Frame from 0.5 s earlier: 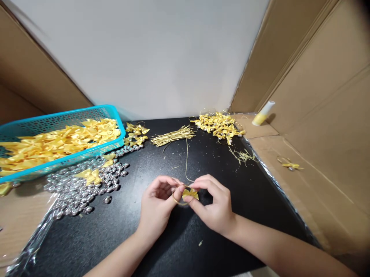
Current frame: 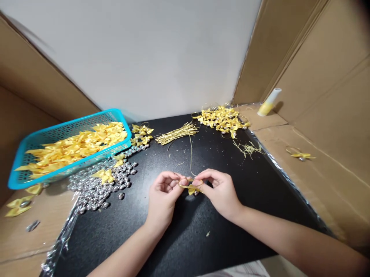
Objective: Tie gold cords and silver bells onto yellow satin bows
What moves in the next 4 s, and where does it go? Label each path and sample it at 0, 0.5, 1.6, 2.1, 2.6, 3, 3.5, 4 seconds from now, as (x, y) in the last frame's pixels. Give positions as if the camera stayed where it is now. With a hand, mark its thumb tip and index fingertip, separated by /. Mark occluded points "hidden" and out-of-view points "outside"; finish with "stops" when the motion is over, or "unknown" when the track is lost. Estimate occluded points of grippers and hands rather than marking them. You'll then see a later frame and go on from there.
left hand: (186, 181)/(177, 180) (185, 182)/(177, 174) (185, 188)/(186, 182) (192, 184)/(191, 194) (188, 183)/(190, 196) (187, 189)/(193, 195) (188, 191)/(194, 197) (186, 183)/(191, 193)
right hand: (193, 183)/(194, 183) (192, 183)/(193, 181) (193, 184)/(191, 187) (191, 185)/(192, 188) (196, 185)/(193, 191) (197, 186)/(191, 194) (195, 187)/(187, 188) (193, 186)/(187, 182)

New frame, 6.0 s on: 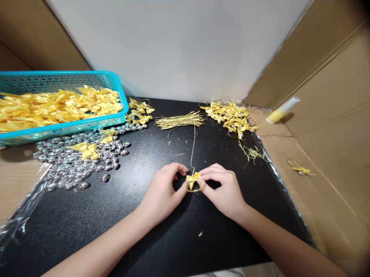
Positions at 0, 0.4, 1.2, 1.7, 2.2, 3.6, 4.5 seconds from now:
yellow satin bow with gold loop and silver bell: (193, 180) (195, 177) (195, 177) (196, 177) (192, 176) (195, 179) (187, 173)
left hand: (189, 182)/(189, 177) (193, 177)/(195, 177) (198, 184)/(197, 179) (197, 182)/(197, 179) (194, 179)/(191, 180) (190, 187)/(194, 187) (189, 177)/(180, 170)
right hand: (198, 179)/(194, 184) (202, 177)/(198, 183) (199, 178)/(197, 183) (199, 178)/(196, 183) (210, 173)/(210, 173) (198, 178)/(200, 188) (187, 194)/(192, 185)

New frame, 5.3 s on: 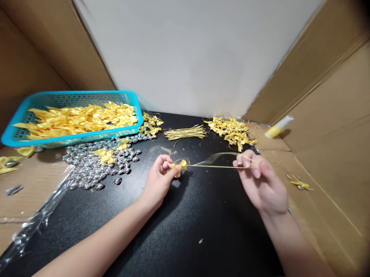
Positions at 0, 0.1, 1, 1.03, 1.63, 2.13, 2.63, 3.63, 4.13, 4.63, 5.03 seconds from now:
yellow satin bow with gold loop and silver bell: (180, 166) (178, 166) (177, 165) (177, 165) (184, 172) (181, 167) (173, 157) (184, 170) (186, 170) (187, 173) (188, 174)
needle with yellow thread: (215, 164) (213, 165) (257, 159) (258, 159) (225, 168) (200, 228) (199, 203) (200, 233) stops
left hand: (182, 166)/(171, 163) (181, 166)/(170, 163) (181, 166)/(175, 165) (181, 166)/(176, 166) (187, 174)/(184, 174) (184, 169)/(180, 166) (172, 159)/(167, 154) (183, 176)/(185, 171) (182, 180)/(188, 178) (185, 177)/(185, 175) (187, 179)/(187, 176)
right hand: (261, 162)/(259, 182) (270, 157)/(268, 176) (341, 150)/(341, 156) (343, 151)/(346, 156) (279, 132)/(275, 136) (295, 274)/outside (225, 236)/(222, 245) (183, 176)/(183, 177) (188, 174)/(185, 178) (187, 177)/(190, 180) (192, 176)/(190, 180)

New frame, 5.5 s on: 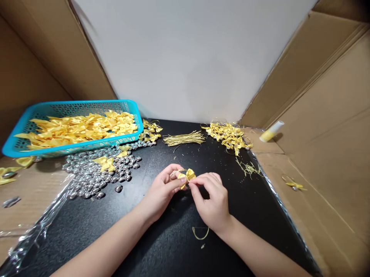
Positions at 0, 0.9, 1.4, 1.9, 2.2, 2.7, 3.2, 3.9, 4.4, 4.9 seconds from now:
yellow satin bow with gold loop and silver bell: (187, 177) (179, 168) (137, 139) (145, 141) (151, 146) (162, 150) (160, 161) (167, 171) (179, 164) (166, 154)
needle with yellow thread: (203, 237) (204, 236) (185, 165) (194, 150) (199, 156) (208, 178) (228, 191) (210, 185) (200, 192) (200, 200)
left hand: (189, 178)/(183, 172) (180, 171)/(172, 164) (136, 146)/(126, 142) (142, 149)/(134, 144) (150, 153)/(142, 147) (163, 155)/(153, 150) (157, 169)/(145, 155) (161, 177)/(157, 169) (181, 167)/(174, 163) (165, 158)/(156, 153)
right hand: (192, 183)/(190, 188) (185, 188)/(186, 194) (214, 175)/(217, 182) (247, 159)/(250, 163) (253, 164)/(259, 158) (264, 169)/(268, 168) (201, 165)/(210, 167) (240, 168)/(249, 179) (203, 192)/(207, 210) (219, 199)/(223, 211)

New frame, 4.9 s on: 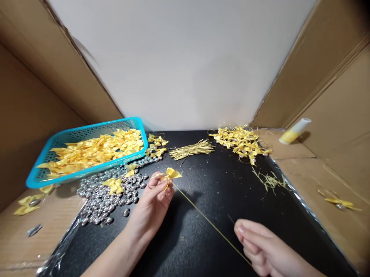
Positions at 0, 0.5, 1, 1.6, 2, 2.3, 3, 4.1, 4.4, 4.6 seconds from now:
yellow satin bow with gold loop and silver bell: (171, 175) (187, 192) (198, 204) (199, 206) (200, 207) (200, 208) (201, 210) (200, 214) stops
needle with yellow thread: (214, 225) (204, 211) (204, 212) (207, 212) (209, 213) (209, 212) stops
left hand: (169, 181)/(159, 175) (186, 198)/(177, 193) (199, 207)/(195, 198) (201, 209)/(196, 199) (200, 209)/(197, 201) (200, 209)/(199, 202) (202, 210)/(200, 201) (202, 213)/(201, 205) stops
right hand: (236, 228)/(243, 241) (223, 208)/(216, 216) (211, 211)/(209, 224) (215, 212)/(217, 229) (216, 211)/(220, 227) (214, 214)/(221, 230) (215, 213)/(224, 230) (212, 215)/(223, 233) (210, 215)/(218, 232) (209, 216)/(209, 229)

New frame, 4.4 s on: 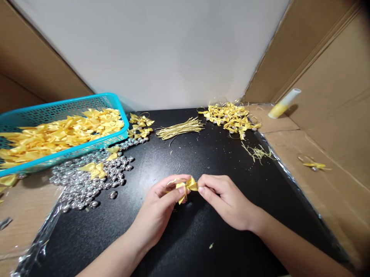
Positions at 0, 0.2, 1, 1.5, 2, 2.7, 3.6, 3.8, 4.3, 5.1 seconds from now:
yellow satin bow with gold loop and silver bell: (187, 187) (187, 187) (187, 185) (188, 186) (187, 189) (188, 190) (189, 194) (189, 194) (188, 191) (186, 188)
left hand: (190, 187)/(189, 180) (189, 188)/(187, 181) (190, 186)/(186, 182) (190, 189)/(186, 186) (190, 191)/(186, 190) (192, 193)/(186, 193) (194, 196)/(194, 196) (194, 197)/(192, 194) (191, 194)/(184, 196) (189, 189)/(183, 189)
right hand: (199, 187)/(207, 201) (198, 188)/(198, 199) (203, 184)/(198, 190) (204, 187)/(198, 193) (201, 190)/(198, 198) (202, 190)/(197, 198) (195, 191)/(195, 199) (194, 191)/(194, 198) (196, 190)/(196, 196) (197, 188)/(196, 193)

